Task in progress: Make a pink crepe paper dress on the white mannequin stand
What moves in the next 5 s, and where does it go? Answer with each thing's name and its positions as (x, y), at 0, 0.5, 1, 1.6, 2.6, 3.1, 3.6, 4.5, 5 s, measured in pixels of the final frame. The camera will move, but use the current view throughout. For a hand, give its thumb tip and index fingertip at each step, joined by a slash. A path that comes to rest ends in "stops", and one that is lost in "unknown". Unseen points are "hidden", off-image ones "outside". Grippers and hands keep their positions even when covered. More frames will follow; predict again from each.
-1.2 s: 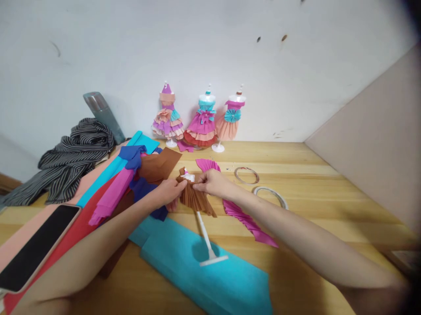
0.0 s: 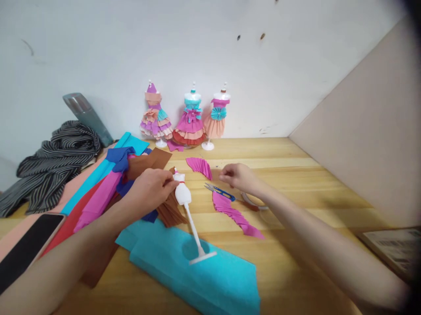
short pink pleated crepe paper: (200, 166) (198, 167) (194, 165) (194, 166) (189, 180) (188, 185) (185, 183) (183, 186) (177, 184)
right hand: (221, 178)/(223, 183) (202, 169)/(204, 172) (200, 170)/(195, 171) (196, 171)/(196, 164) (202, 165)/(200, 181) (195, 180)/(201, 182) (198, 180)/(201, 186) (191, 190)/(193, 192) (188, 196)/(186, 189)

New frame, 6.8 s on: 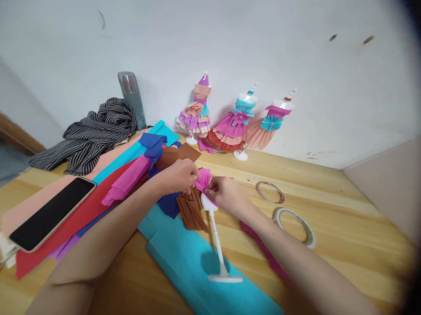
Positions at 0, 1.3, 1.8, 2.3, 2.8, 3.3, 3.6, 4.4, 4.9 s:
short pink pleated crepe paper: (204, 181) (203, 180) (205, 182) (206, 180) (206, 180) (209, 180) (210, 185) (223, 180) (227, 178)
left hand: (195, 179)/(196, 189) (192, 177)/(193, 185) (191, 180)/(196, 188) (191, 183)/(197, 189) (190, 181)/(193, 188) (206, 186)/(208, 190) (207, 186)/(205, 191) (220, 186)/(217, 189) (224, 177)/(223, 180)
right hand: (208, 191)/(210, 194) (208, 189)/(210, 193) (213, 192)/(213, 197) (210, 189)/(212, 193) (209, 189)/(212, 193) (208, 189)/(214, 194) (211, 191)/(214, 197) (276, 205)/(276, 209) (281, 239)/(280, 244)

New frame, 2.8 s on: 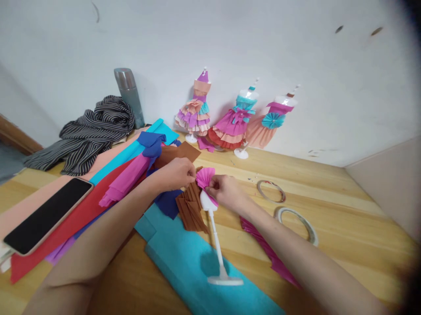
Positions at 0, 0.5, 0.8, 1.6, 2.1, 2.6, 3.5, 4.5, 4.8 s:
short pink pleated crepe paper: (206, 179) (209, 180) (210, 184) (223, 179) (227, 177) (238, 184) hidden hidden hidden
long pink pleated crepe paper: (264, 245) (264, 245) (264, 245) (264, 245) (266, 239) (263, 237) (269, 168) (260, 182) (258, 177)
left hand: (189, 181)/(192, 188) (206, 185)/(208, 190) (207, 186)/(205, 190) (220, 186)/(216, 188) (224, 176)/(223, 179) (252, 167)/(253, 168) (270, 179)/(253, 181) (288, 180)/(272, 174) (287, 177)/(266, 176)
right hand: (209, 189)/(212, 193) (208, 189)/(214, 193) (210, 190)/(214, 197) (278, 204)/(278, 209) (282, 240)/(281, 245) (263, 229)/(271, 235) (323, 162)/(296, 159) (292, 168)/(283, 168) (294, 165)/(285, 170)

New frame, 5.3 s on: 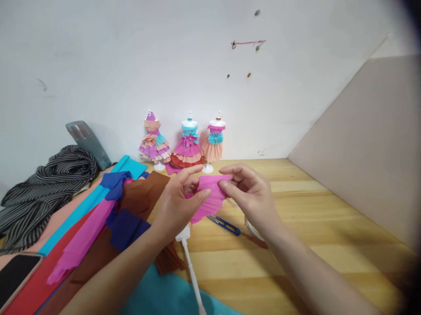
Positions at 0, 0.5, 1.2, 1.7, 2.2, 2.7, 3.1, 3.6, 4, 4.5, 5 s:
long pink pleated crepe paper: (208, 196) (206, 197) (207, 199) (208, 199) (208, 200) (208, 198) (210, 202) (211, 200) (213, 204) (214, 202) (210, 203)
left hand: (211, 190)/(206, 167) (206, 189)/(207, 171) (207, 188)/(211, 185) (210, 189)/(209, 184) (214, 190)/(206, 170) (208, 189)/(206, 189) (208, 189)/(203, 173) (206, 188)/(207, 190) (208, 192)/(207, 192) (213, 194)/(213, 195) (204, 189)/(208, 176)
right hand: (220, 181)/(220, 174) (218, 185)/(213, 181) (215, 187)/(221, 189) (215, 187)/(224, 192) (221, 182)/(227, 189) (220, 187)/(226, 192) (220, 186)/(220, 181) (218, 184)/(224, 187) (223, 189)/(227, 186) (219, 188)/(229, 193) (219, 187)/(214, 183)

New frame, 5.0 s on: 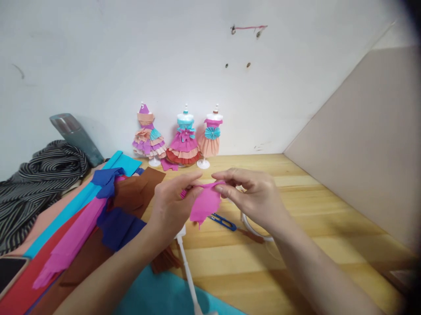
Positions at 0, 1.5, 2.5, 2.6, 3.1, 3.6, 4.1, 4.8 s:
long pink pleated crepe paper: (205, 201) (203, 178) (206, 180) (206, 180) (205, 179) (201, 177) stops
left hand: (199, 186)/(203, 172) (202, 187)/(199, 188) (206, 190)/(198, 191) (204, 189)/(198, 189) (201, 185)/(199, 183) stops
right hand: (215, 184)/(210, 179) (212, 182)/(223, 186) (219, 183)/(226, 192) (219, 183)/(225, 191) (220, 182)/(215, 178) (220, 178)/(206, 179) (212, 181)/(212, 185) (218, 181)/(215, 184)

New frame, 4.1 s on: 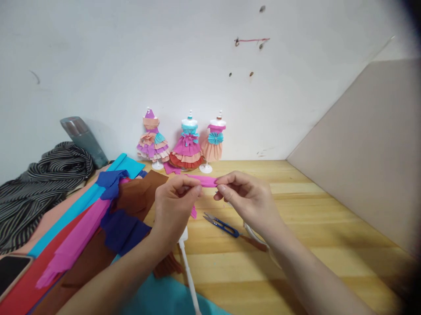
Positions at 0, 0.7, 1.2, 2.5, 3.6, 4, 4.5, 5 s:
left hand: (202, 187)/(202, 188) (205, 188)/(205, 188) (204, 190)/(206, 191) (201, 187)/(203, 177) (206, 191)/(204, 190) (206, 191)/(204, 189) (207, 191)/(204, 190) (209, 194)/(205, 193)
right hand: (216, 185)/(216, 189) (222, 185)/(220, 188) (220, 187)/(226, 190) (225, 188)/(210, 182) (218, 185)/(216, 189) (220, 185)/(216, 186) (222, 185)/(216, 185) (221, 186)/(213, 187)

